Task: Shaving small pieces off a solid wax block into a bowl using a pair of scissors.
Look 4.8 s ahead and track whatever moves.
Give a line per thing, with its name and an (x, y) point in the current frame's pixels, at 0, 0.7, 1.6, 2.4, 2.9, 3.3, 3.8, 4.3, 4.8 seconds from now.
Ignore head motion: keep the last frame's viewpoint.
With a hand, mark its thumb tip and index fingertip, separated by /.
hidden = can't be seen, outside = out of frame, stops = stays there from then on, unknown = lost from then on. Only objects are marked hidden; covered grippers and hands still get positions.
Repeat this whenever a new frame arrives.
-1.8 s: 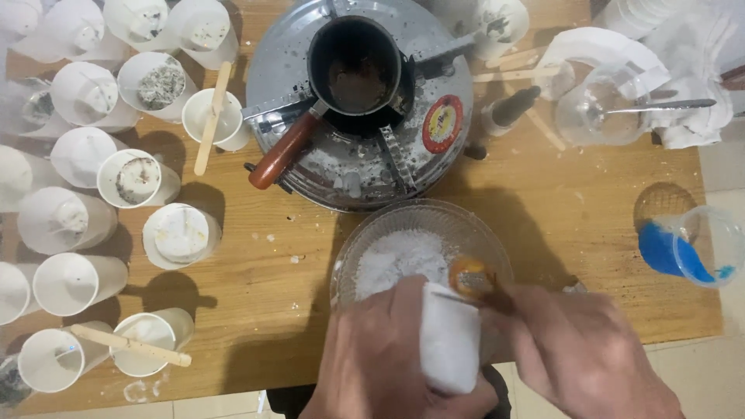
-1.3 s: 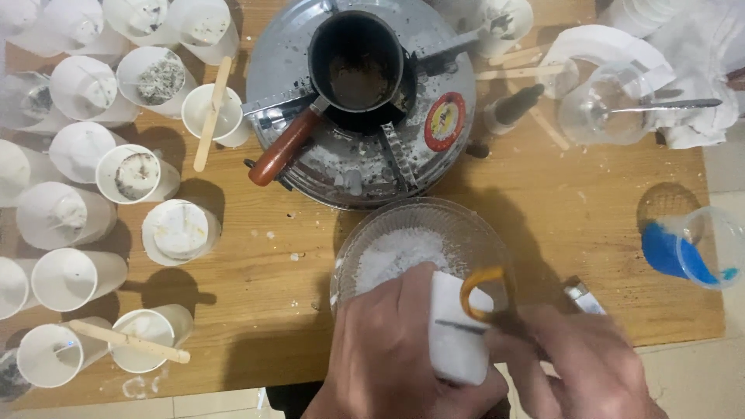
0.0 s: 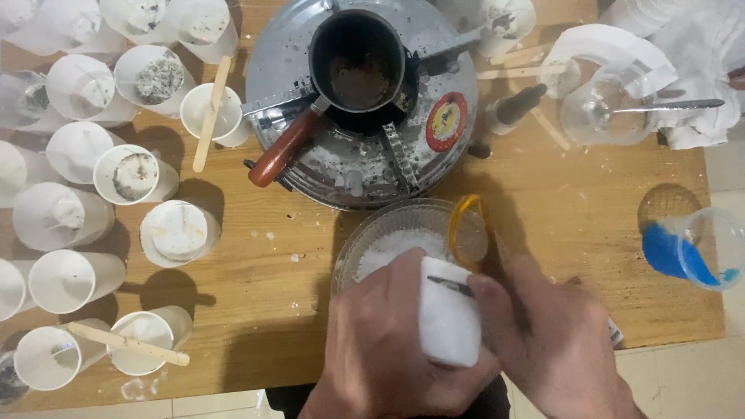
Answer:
white wax block: (449, 312) (445, 313) (443, 318) (441, 316) (440, 315) (445, 317) (459, 339) (424, 305) (413, 293)
orange-handled scissors: (489, 282) (484, 283) (484, 282) (484, 270) (478, 299) (489, 274) (499, 261) (525, 272) (491, 272)
left hand: (499, 330)/(428, 293) (492, 333)/(427, 295) (490, 343)/(424, 300) (484, 345)/(419, 259) (485, 323)/(424, 306) (482, 346)/(422, 257) (474, 365)/(448, 314) (445, 351)/(429, 243) (462, 355)/(440, 257)
right hand: (482, 288)/(501, 281) (476, 291)/(487, 217) (477, 292)/(482, 261) (479, 276)/(491, 263) (470, 307)/(480, 259) (486, 277)/(505, 281) (500, 278)/(508, 221) (529, 268)/(525, 297) (484, 278)/(526, 290)

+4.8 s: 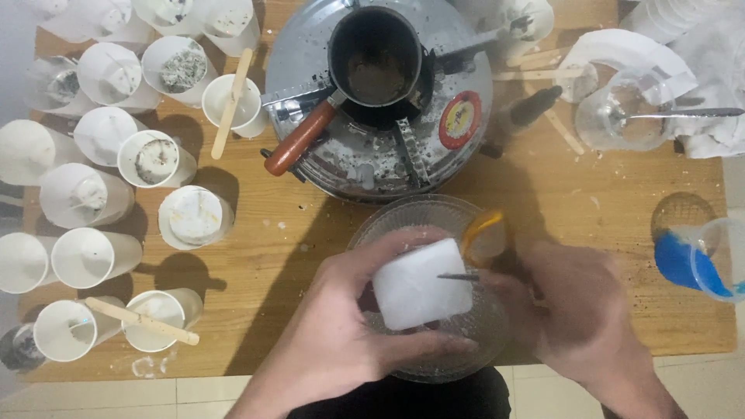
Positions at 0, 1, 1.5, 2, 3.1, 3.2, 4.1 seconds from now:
white wax block: (423, 285) (454, 330) (439, 319) (438, 316) (427, 300) (425, 298) (438, 317)
orange-handled scissors: (501, 272) (517, 288) (491, 285) (480, 310) (508, 282) (504, 305) (491, 266)
left hand: (469, 347)/(451, 252) (491, 374)/(470, 319) (465, 348)/(419, 298) (483, 351)/(415, 305) (469, 328)/(422, 275) (466, 324)/(418, 272) (473, 356)/(455, 295)
right hand: (493, 278)/(535, 292) (516, 293)/(550, 318) (487, 292)/(495, 264) (471, 321)/(494, 303) (507, 291)/(526, 296) (497, 312)/(526, 321) (482, 273)/(522, 296)

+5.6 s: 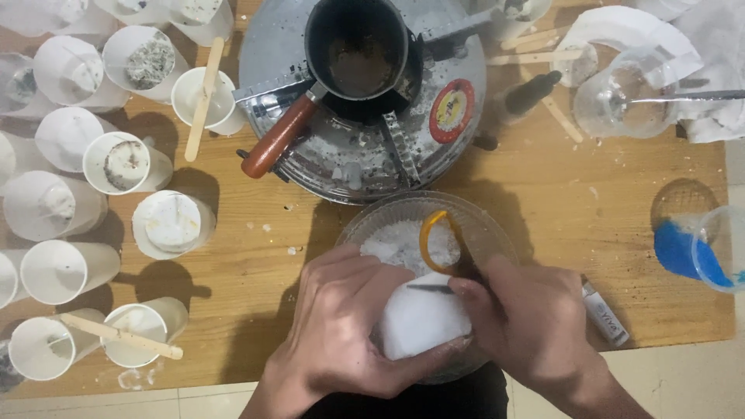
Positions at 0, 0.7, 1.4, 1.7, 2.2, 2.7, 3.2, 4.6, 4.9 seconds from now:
white wax block: (424, 317) (423, 314) (423, 312) (422, 313) (420, 306) (422, 302) (421, 304) (424, 299) (425, 299)
orange-handled scissors: (469, 277) (474, 278) (474, 275) (475, 263) (471, 271) (474, 262) (474, 260) (473, 275) (473, 280)
left hand: (460, 342)/(408, 305) (462, 338)/(411, 301) (459, 335)/(408, 295) (461, 338)/(413, 289) (451, 325)/(407, 292) (455, 323)/(411, 283) (461, 326)/(410, 284) (464, 323)/(419, 272) (462, 326)/(421, 269)
right hand: (460, 284)/(493, 291) (467, 286)/(512, 307) (468, 281)/(487, 264) (467, 272)/(507, 294) (464, 280)/(502, 296) (467, 275)/(502, 291) (466, 271)/(500, 281) (465, 285)/(498, 287) (463, 290)/(500, 298)

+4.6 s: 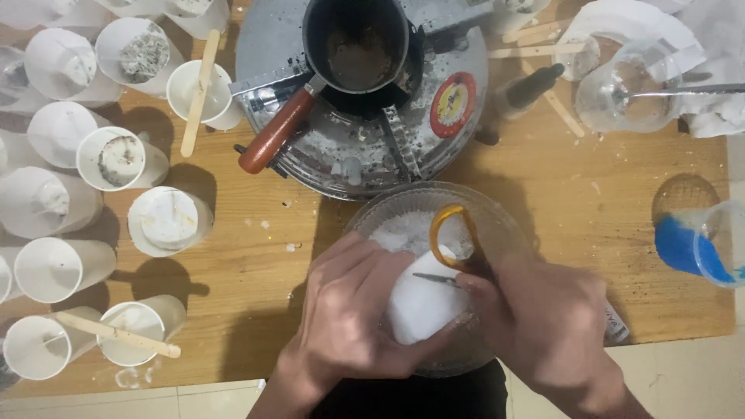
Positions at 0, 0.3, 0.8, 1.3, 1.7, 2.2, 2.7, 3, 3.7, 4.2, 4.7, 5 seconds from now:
white wax block: (427, 297) (429, 297) (441, 308) (435, 308) (437, 309) (437, 312) (433, 313) (425, 307) (430, 318) (436, 325) (429, 324) (422, 321)
orange-handled scissors: (476, 272) (476, 277) (498, 273) (497, 273) (496, 278) (497, 266) (487, 285) (477, 295) (484, 290) (498, 278) (481, 303) (477, 301)
left hand: (468, 321)/(423, 269) (466, 324)/(424, 266) (480, 339)/(422, 276) (474, 337)/(421, 269) (479, 337)/(420, 276) (475, 342)/(423, 274) (474, 346)/(417, 279) (464, 328)/(414, 276) (467, 346)/(416, 276) (464, 357)/(420, 275) (465, 352)/(412, 276) (456, 350)/(411, 276)
right hand: (468, 282)/(501, 285) (466, 288)/(504, 295) (497, 287)/(545, 318) (486, 285)/(536, 307) (486, 298)/(544, 326) (499, 275)/(547, 313) (476, 296)/(520, 303) (466, 299)/(518, 318) (470, 302)/(523, 317) (487, 296)/(539, 315) (469, 325)/(530, 334) (467, 319)/(526, 328)

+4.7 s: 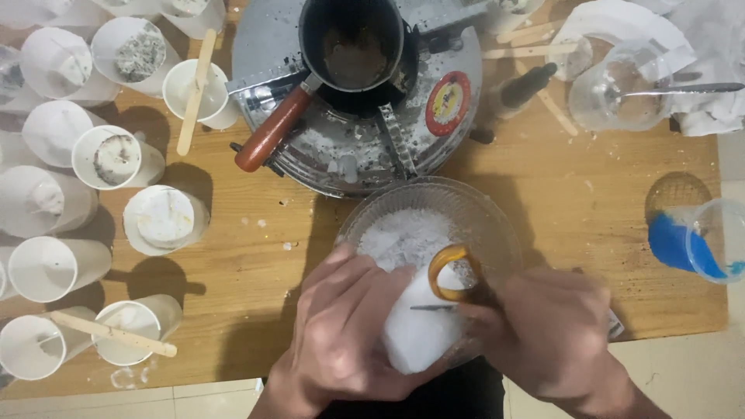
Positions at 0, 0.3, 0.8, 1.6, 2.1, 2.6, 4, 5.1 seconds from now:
white wax block: (424, 320) (417, 317) (424, 314) (425, 314) (422, 317) (418, 313) (434, 311) (433, 295)
orange-handled scissors: (476, 300) (472, 298) (481, 287) (479, 281) (477, 268) (469, 300) (500, 252) (486, 303)
left hand: (460, 348)/(407, 273) (450, 346)/(406, 273) (459, 335)/(405, 284) (459, 347)/(399, 277) (449, 354)/(401, 273) (449, 336)/(398, 272) (477, 322)/(411, 281) (462, 304)/(411, 268)
right hand: (464, 321)/(524, 330) (462, 315)/(521, 324) (469, 301)/(524, 318) (466, 298)/(513, 302) (468, 287)/(530, 312) (461, 318)/(511, 321) (500, 261)/(501, 232) (477, 310)/(493, 273)

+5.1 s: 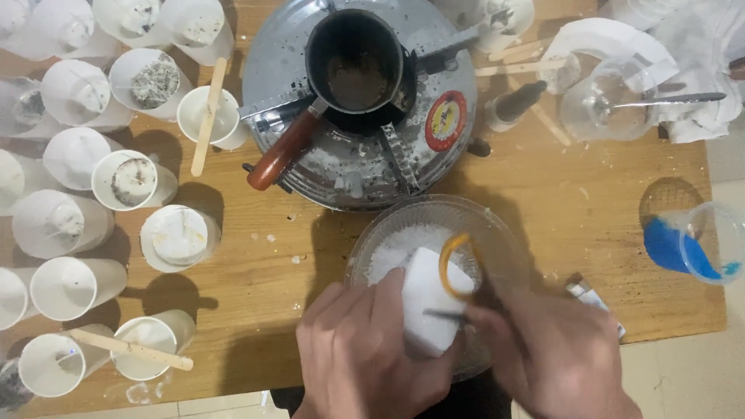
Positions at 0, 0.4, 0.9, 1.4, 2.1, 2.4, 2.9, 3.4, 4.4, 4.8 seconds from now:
white wax block: (435, 300) (426, 300) (434, 297) (429, 302) (443, 300) (451, 311) (446, 314) (464, 345) (465, 348) (450, 376)
orange-handled scissors: (487, 307) (487, 297) (525, 270) (514, 293) (522, 295) (537, 285) (549, 278) (555, 251) (508, 283) (508, 283)
left hand: (463, 308)/(414, 275) (458, 310)/(412, 281) (433, 308)/(400, 268) (427, 326)/(392, 260) (398, 322)/(422, 272) (434, 302)/(440, 292) (448, 329)/(427, 275) (495, 417)/(483, 298) (507, 391)/(481, 305) outside/(458, 325)
right hand: (479, 314)/(492, 278) (474, 302)/(500, 306) (526, 271)/(540, 280) (511, 302)/(541, 322) (529, 298)/(513, 287) (546, 290)/(555, 328) (543, 276)/(534, 336) (553, 224)/(512, 245) (534, 387)/(529, 220) (569, 289)/(505, 222)

